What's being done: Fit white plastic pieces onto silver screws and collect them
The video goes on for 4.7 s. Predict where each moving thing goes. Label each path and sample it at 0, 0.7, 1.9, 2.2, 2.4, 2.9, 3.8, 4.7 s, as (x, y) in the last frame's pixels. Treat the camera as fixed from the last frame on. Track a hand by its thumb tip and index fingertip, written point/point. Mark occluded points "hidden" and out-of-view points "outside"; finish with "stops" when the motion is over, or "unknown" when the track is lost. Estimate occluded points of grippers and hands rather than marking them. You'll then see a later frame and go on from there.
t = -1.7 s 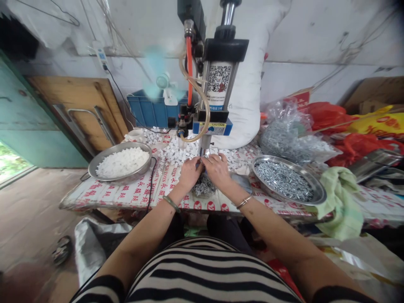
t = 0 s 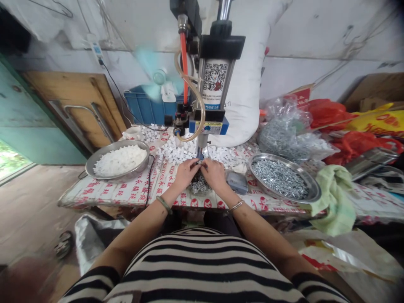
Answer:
silver screw: hidden hidden (239, 160) (204, 169) (206, 169) (203, 173) stops
left hand: (198, 166)/(200, 161) (189, 175)/(190, 179) (190, 175)/(192, 176) (190, 174)/(194, 173) (191, 169)/(194, 166) (200, 178)/(199, 161) (204, 177)/(201, 165) (206, 174)/(203, 176)
right hand: (202, 167)/(201, 166) (272, 176)/(272, 178) (240, 164)/(237, 159) (205, 171)/(204, 169) (207, 171)/(207, 169) (205, 173)/(204, 172) (209, 176)/(205, 173) (209, 175)/(206, 174)

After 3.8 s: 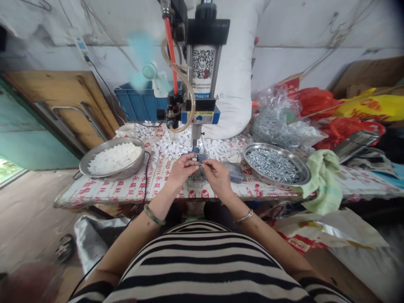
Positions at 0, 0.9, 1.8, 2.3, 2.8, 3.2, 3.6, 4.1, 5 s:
silver screw: (201, 163) (202, 164) (202, 165) (193, 162) (192, 166) (197, 165) hidden hidden hidden
white plastic piece: hidden hidden hidden (187, 166) (189, 166) (199, 170) (195, 150) stops
left hand: (200, 167)/(197, 156) (201, 164)/(199, 166) (172, 158)/(170, 159) (185, 169)/(188, 158) (192, 170)/(187, 156) (194, 166)/(192, 162) (195, 157)/(196, 147) (195, 156)/(197, 149) (196, 154)/(197, 151)
right hand: (204, 165)/(201, 163) (205, 165)/(202, 164) (204, 167)/(203, 166) (196, 165)/(193, 163) (197, 170)/(190, 163) (203, 171)/(197, 167) (198, 151)/(195, 149) (197, 152)/(195, 150) (226, 181)/(224, 173)

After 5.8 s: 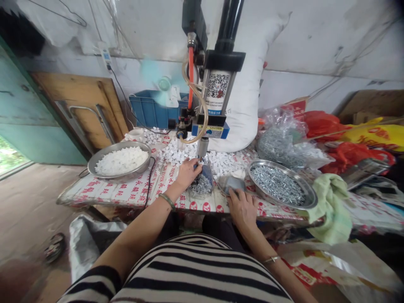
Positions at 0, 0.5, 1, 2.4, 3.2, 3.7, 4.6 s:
silver screw: hidden hidden hidden (204, 173) (212, 191) (213, 195) (198, 177)
white plastic piece: hidden hidden hidden hidden hidden (175, 161) (196, 179)
left hand: (201, 165)/(201, 162) (202, 164)/(199, 162) (197, 170)/(196, 162) (204, 177)/(201, 175) (180, 157)/(179, 154) (178, 163)/(178, 160) (195, 178)/(199, 177)
right hand: (232, 198)/(230, 190) (225, 187)/(225, 177) (217, 170)/(215, 165) (206, 173)/(205, 173) (214, 190)/(214, 193) (215, 193)/(214, 197) (200, 177)/(198, 177)

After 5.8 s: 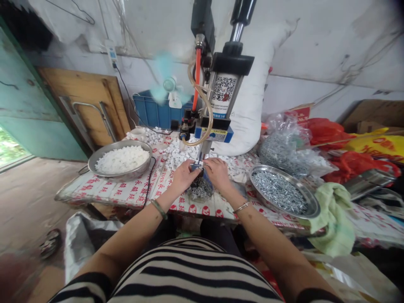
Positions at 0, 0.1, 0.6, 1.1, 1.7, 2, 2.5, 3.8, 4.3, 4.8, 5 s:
white plastic piece: (198, 166) (197, 166) (199, 165) (203, 166) (203, 165) (203, 167) (203, 182) (197, 170) hidden hidden hidden
left hand: (199, 170)/(195, 163) (199, 170)/(197, 163) (200, 167)/(202, 163) (201, 168)/(201, 165) (201, 168)/(201, 164) (201, 168)/(201, 165) (205, 179)/(205, 177) (198, 172)/(197, 173) (191, 178)/(190, 183) (191, 175)/(192, 178) (192, 176)/(192, 178)
right hand: (206, 165)/(202, 162) (204, 165)/(200, 162) (204, 168)/(199, 164) (228, 196)/(229, 189) (231, 201)/(231, 193) (232, 205)/(230, 195) (209, 187)/(205, 182) (198, 173)/(198, 160) unknown

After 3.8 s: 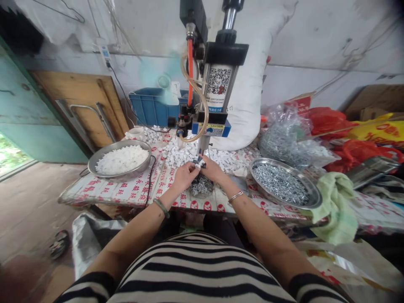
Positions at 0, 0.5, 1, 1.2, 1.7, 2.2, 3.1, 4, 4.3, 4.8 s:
white plastic piece: hidden hidden hidden hidden hidden hidden (193, 177) (200, 161) stops
left hand: (198, 168)/(197, 169) (191, 175)/(191, 179) (192, 171)/(193, 175) (192, 172)/(192, 175) (204, 177)/(201, 180) (201, 175)/(203, 180) (191, 180)/(193, 163) (199, 167)/(197, 161) (199, 167)/(201, 160) (201, 164)/(202, 160)

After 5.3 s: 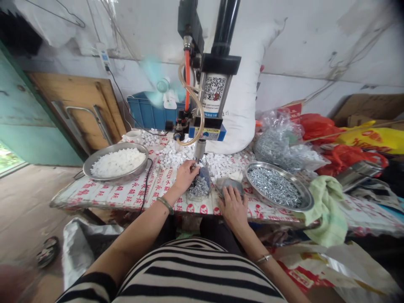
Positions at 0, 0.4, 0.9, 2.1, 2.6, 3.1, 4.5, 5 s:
left hand: (198, 167)/(197, 164) (199, 174)/(199, 169) (195, 166)/(193, 169) (193, 173)/(197, 165) (189, 179)/(188, 181) (191, 173)/(189, 175) (186, 173)/(186, 176) (172, 167)/(172, 167)
right hand: (220, 199)/(223, 188) (222, 196)/(224, 184) (198, 176)/(199, 164) (219, 169)/(216, 165) (266, 181)/(264, 183) unknown

